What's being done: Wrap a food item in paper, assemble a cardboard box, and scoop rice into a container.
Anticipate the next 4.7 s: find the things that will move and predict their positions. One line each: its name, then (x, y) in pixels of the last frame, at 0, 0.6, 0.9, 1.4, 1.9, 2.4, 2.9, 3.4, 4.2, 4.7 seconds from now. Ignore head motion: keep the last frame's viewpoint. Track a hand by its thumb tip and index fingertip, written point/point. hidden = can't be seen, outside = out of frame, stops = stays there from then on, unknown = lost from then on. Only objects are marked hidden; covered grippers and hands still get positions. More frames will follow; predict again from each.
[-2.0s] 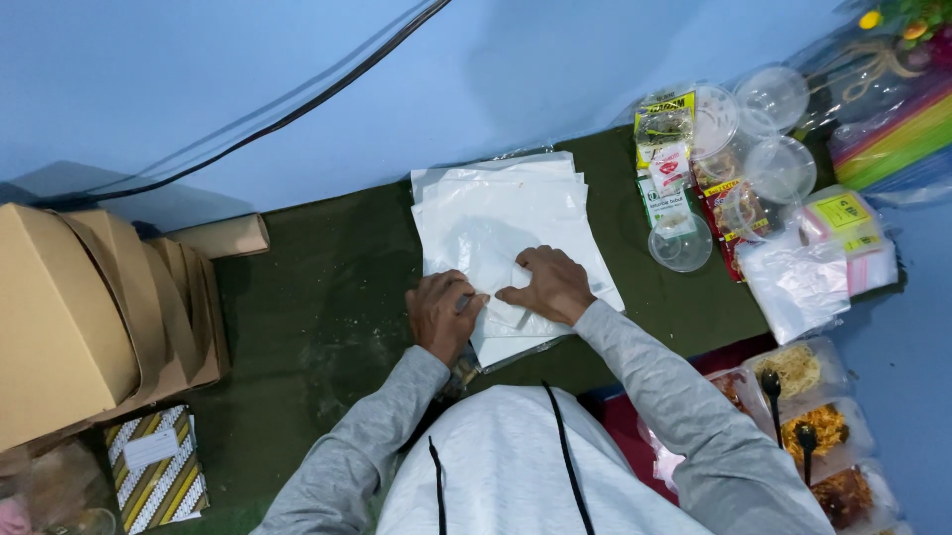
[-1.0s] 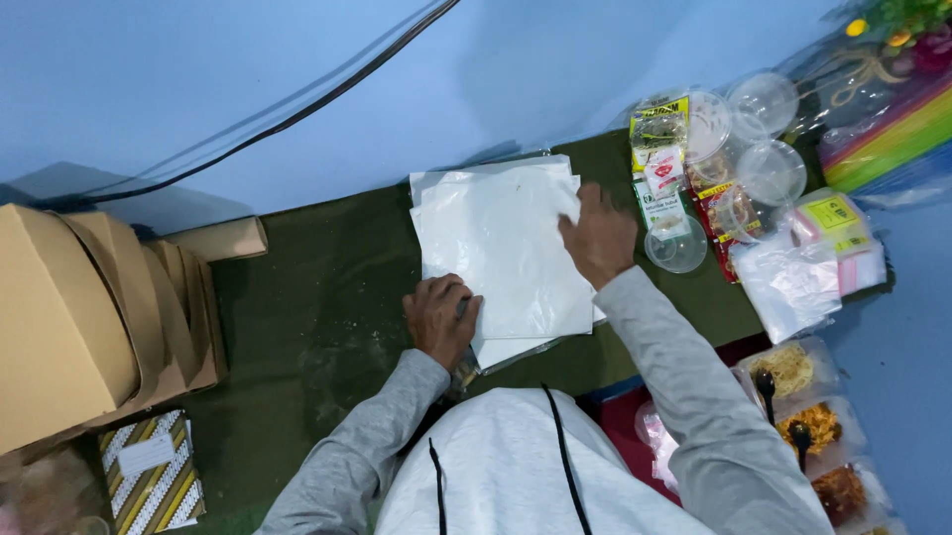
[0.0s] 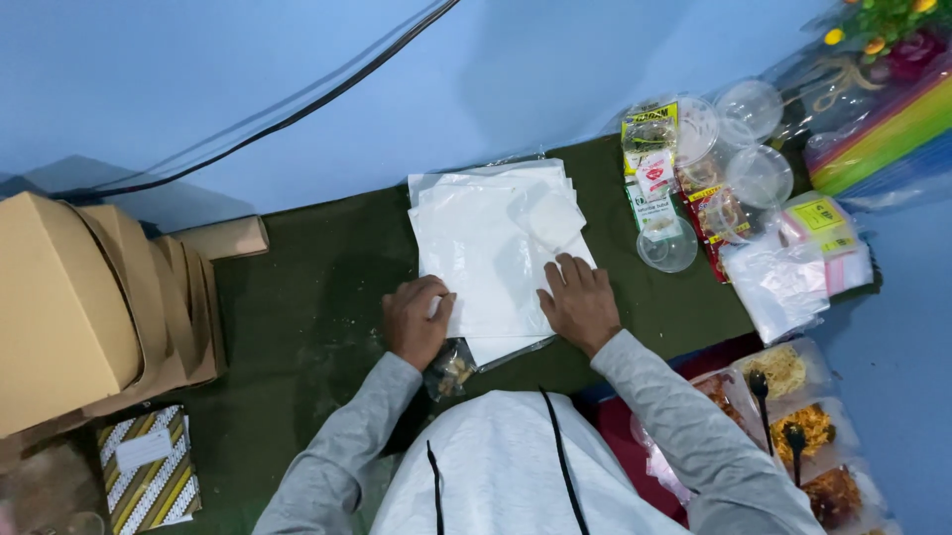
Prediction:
brown cardboard clamshell box: (52, 309) (52, 309) (52, 309) (52, 309) (52, 309) (49, 313) (69, 338) (369, 315) (486, 303) (478, 289)
left hand: (453, 295)/(447, 298) (375, 367)/(383, 378) (417, 404)/(409, 403) (338, 413)/(335, 411) (57, 429)/outside (49, 420)/(1, 419) (55, 452)/(29, 439) (342, 399)/(314, 376) (452, 346)/(441, 314) (483, 367)/(444, 315)
right hand: (543, 288)/(548, 265) (542, 292)/(549, 272) (543, 293)/(549, 273) (542, 296)/(545, 279) (414, 314)/(406, 293) (101, 346)/(117, 313) (127, 367)/(109, 353) (422, 333)/(407, 309) (514, 330)/(522, 292) (512, 314)/(513, 266)

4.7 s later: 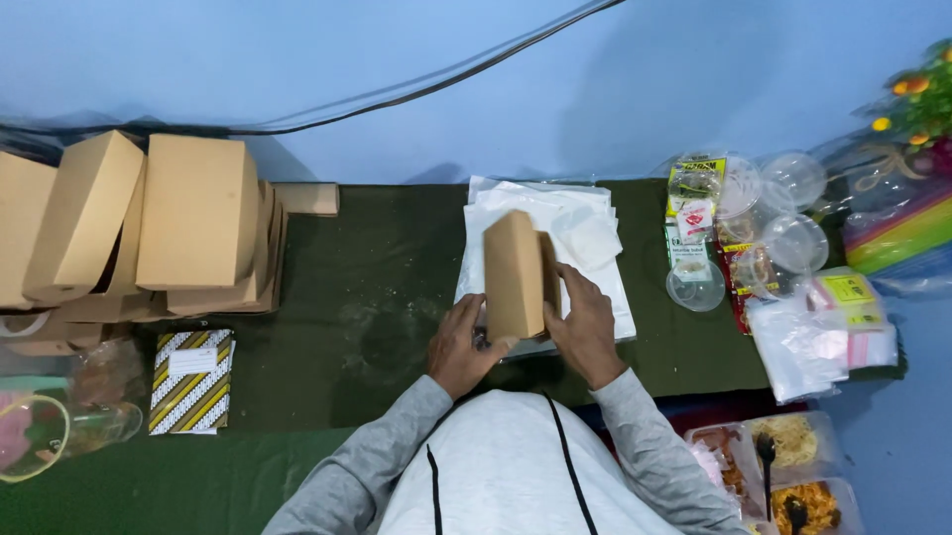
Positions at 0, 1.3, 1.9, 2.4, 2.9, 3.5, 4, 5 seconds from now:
brown cardboard clamshell box: (519, 276) (486, 277) (484, 275) (489, 271) (491, 257) (494, 263) (499, 252) (486, 248)
left hand: (511, 346)/(484, 293) (447, 306)/(443, 316) (446, 302)/(449, 316) (444, 306)/(454, 335) (503, 301)/(513, 284) (523, 333)/(517, 319) (511, 323)/(507, 326) (506, 321)/(499, 325)
right hand: (546, 304)/(556, 261) (549, 293)/(571, 264) (524, 327)/(525, 298) (526, 338)/(527, 330) (534, 333)/(532, 322) (535, 325)/(538, 322) (540, 319)/(531, 313) (517, 319)/(523, 322)

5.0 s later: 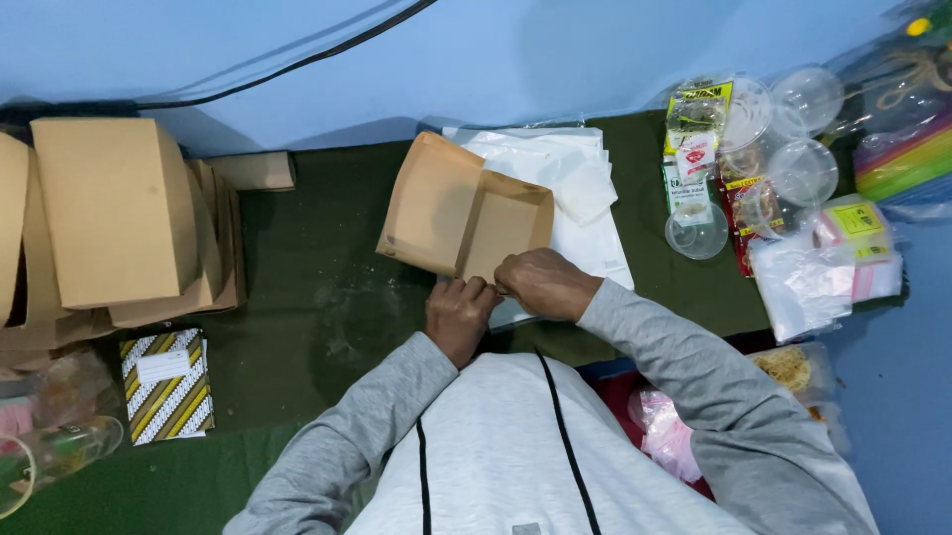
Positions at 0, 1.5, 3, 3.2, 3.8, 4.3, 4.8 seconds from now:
brown cardboard clamshell box: (469, 213) (467, 236) (454, 259) stops
left hand: (498, 292)/(491, 296) (408, 276)/(357, 252) (397, 285)/(396, 279) (397, 285)/(394, 280) (396, 285)/(393, 280) (393, 286)/(393, 280) (393, 281)/(398, 287)
right hand: (510, 288)/(517, 291) (520, 300)/(518, 302) (577, 189)/(601, 162) (568, 198)/(597, 165) (560, 201)/(592, 168) (561, 203)/(585, 182) (576, 183)/(599, 182)

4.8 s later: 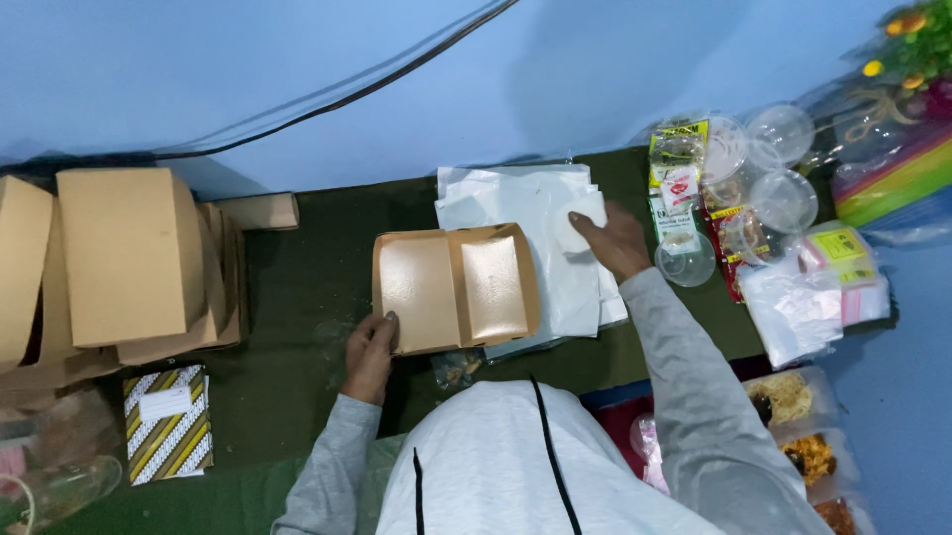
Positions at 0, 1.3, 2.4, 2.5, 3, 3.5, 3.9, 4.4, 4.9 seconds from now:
folded white paper packet: (580, 223) (497, 260) (502, 246) stops
brown cardboard clamshell box: (455, 288) (472, 283) (475, 271) stops
left hand: (394, 312)/(398, 318) (414, 312)/(422, 314) (415, 291)/(411, 294) (416, 292)/(413, 296) (416, 289)/(410, 290) (415, 296)/(408, 292) stops
right hand: (567, 216)/(589, 214) (491, 276)/(505, 237) (496, 273)/(503, 238) (496, 272)/(502, 237) (498, 270)/(503, 235) (510, 268)/(516, 234) (473, 377)/(466, 365) (454, 362)/(464, 343) (462, 358)/(453, 348)

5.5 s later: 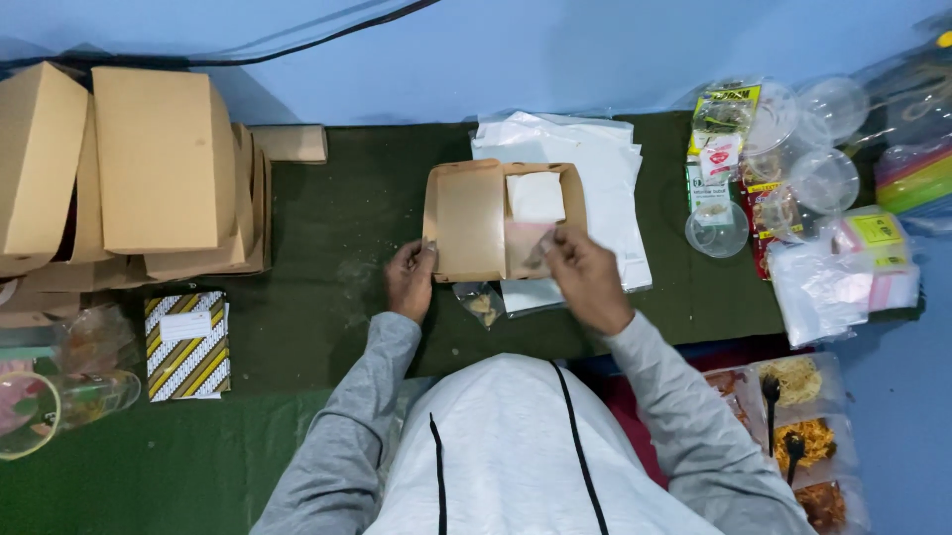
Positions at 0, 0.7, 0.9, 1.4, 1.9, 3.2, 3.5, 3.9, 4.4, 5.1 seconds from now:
brown cardboard clamshell box: (503, 221) (502, 220) (504, 220) (502, 220) (502, 220) (501, 221) (500, 221) (501, 221) (502, 221) (536, 219)
small clear zip bag of food: (479, 303) (479, 303) (479, 303) (479, 303) (472, 302) (536, 251) (535, 250) (539, 257) stops
left hand: (431, 245)/(430, 241) (435, 246)/(431, 241) (435, 246)/(431, 241) (432, 246)/(430, 242) (430, 246)/(430, 241) (428, 245)/(429, 242) (429, 245)/(428, 241) (430, 247)/(428, 241) (439, 247)/(428, 235) (541, 289)/(511, 240)
right hand: (541, 244)/(537, 240) (540, 240)/(543, 243) (539, 243)/(540, 246) (513, 310)/(513, 303) (480, 290)/(501, 296) (560, 232)/(559, 230) (564, 238)/(569, 236) (565, 242)/(575, 253) (573, 243)/(581, 234) (559, 276)/(562, 258)

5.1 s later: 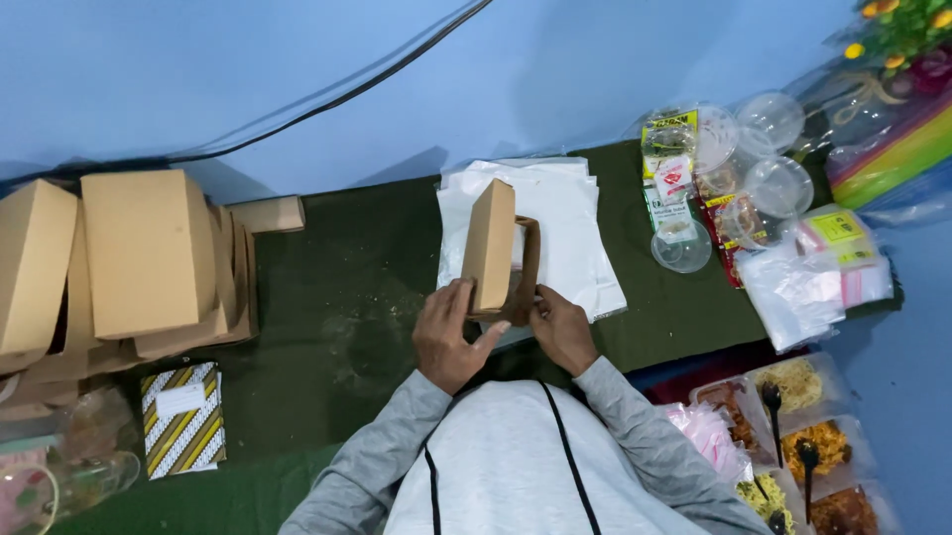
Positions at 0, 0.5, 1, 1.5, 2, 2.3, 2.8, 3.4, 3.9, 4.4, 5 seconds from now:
left hand: (509, 322)/(472, 279) (466, 313)/(449, 286) (464, 316)/(453, 287) (463, 314)/(447, 286) (460, 318)/(449, 288) (463, 319)/(448, 289) (465, 324)/(459, 297) (469, 324)/(462, 298) (473, 326)/(463, 299) stops
right hand: (532, 307)/(535, 288) (519, 277)/(525, 263) (464, 277)/(462, 271) (481, 264)/(481, 263) (484, 218)/(489, 177) (490, 208)/(477, 192) (509, 214)/(505, 202) (542, 226)/(543, 222) (526, 254)/(531, 248) (524, 266)/(534, 261) (521, 235)/(535, 219)

